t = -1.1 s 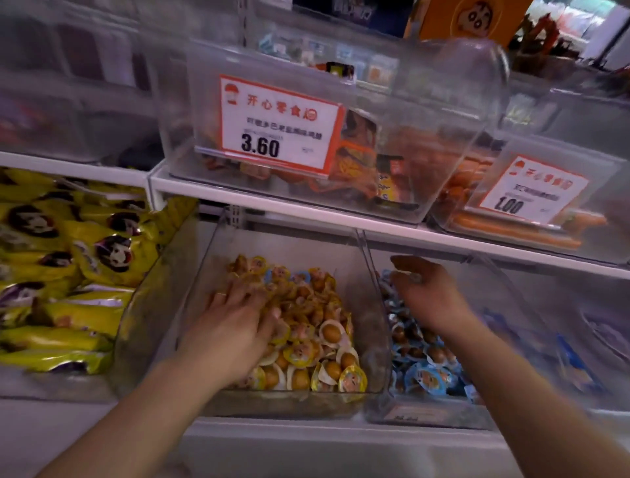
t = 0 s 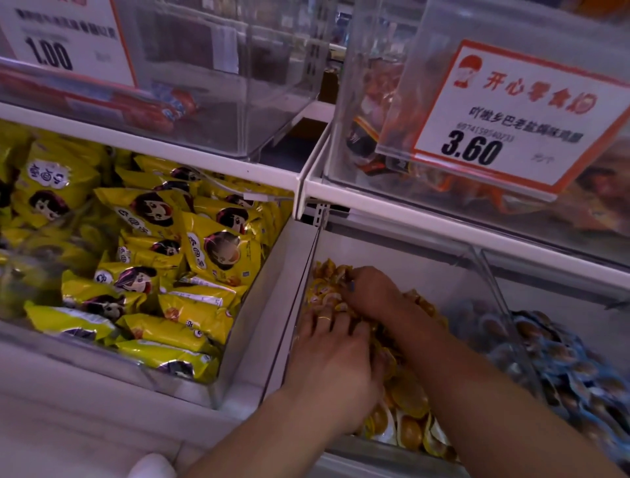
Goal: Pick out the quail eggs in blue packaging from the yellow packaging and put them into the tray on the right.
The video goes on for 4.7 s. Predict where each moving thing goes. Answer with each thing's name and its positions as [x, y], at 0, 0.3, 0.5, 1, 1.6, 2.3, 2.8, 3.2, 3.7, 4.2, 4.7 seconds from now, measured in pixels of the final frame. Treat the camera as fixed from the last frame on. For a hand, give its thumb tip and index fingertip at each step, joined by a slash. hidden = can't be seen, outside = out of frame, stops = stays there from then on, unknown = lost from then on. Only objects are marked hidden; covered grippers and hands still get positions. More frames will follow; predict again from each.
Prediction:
blue-wrapped quail egg: hidden hidden hidden [421, 298] [457, 282] hidden hidden hidden hidden hidden hidden
pile of yellow-wrapped quail eggs: [384, 370] [385, 370] [390, 361] [397, 359] [386, 357] [380, 359] [376, 366] [422, 378] [380, 359] [372, 356] [375, 354]
left hand: [379, 351]/[362, 327] [380, 350]/[362, 327] [382, 352]/[360, 330] [412, 365]/[387, 342] [382, 349]/[361, 313] [476, 358]/[458, 307] [384, 331]/[377, 301] [378, 297]/[383, 272] [304, 352]/[328, 291] [309, 338]/[323, 285] [310, 340]/[326, 288]
right hand: [340, 285]/[346, 285] [335, 289]/[336, 282] [354, 294]/[356, 291] [428, 298]/[416, 278] [438, 283]/[430, 259] [510, 327]/[512, 318] [513, 330]/[494, 315] [492, 338]/[460, 313] [368, 329]/[372, 330] [313, 353]/[302, 337] [322, 334]/[331, 320]

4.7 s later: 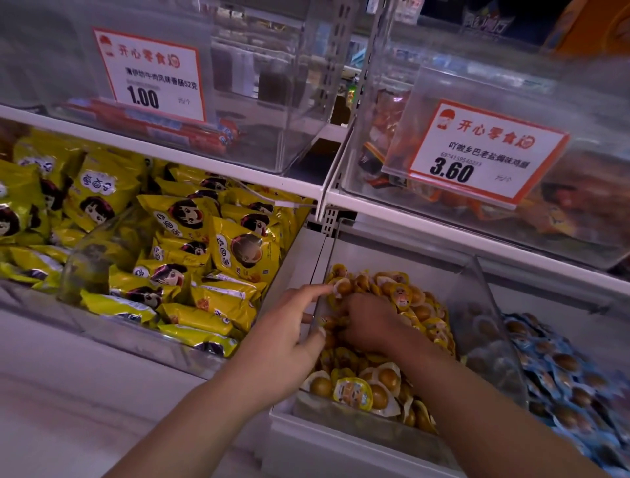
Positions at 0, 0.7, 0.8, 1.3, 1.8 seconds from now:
pile of yellow-wrapped quail eggs: [379, 347] [399, 344] [397, 341] [381, 350] [401, 352]
left hand: [324, 326]/[338, 281] [474, 426]/[454, 361] [475, 426]/[458, 350] [384, 330]/[386, 308] [445, 351]/[426, 312]
right hand: [331, 329]/[339, 317] [533, 355]/[546, 335] [523, 350]/[530, 329] [498, 357]/[497, 337] [503, 360]/[497, 345]

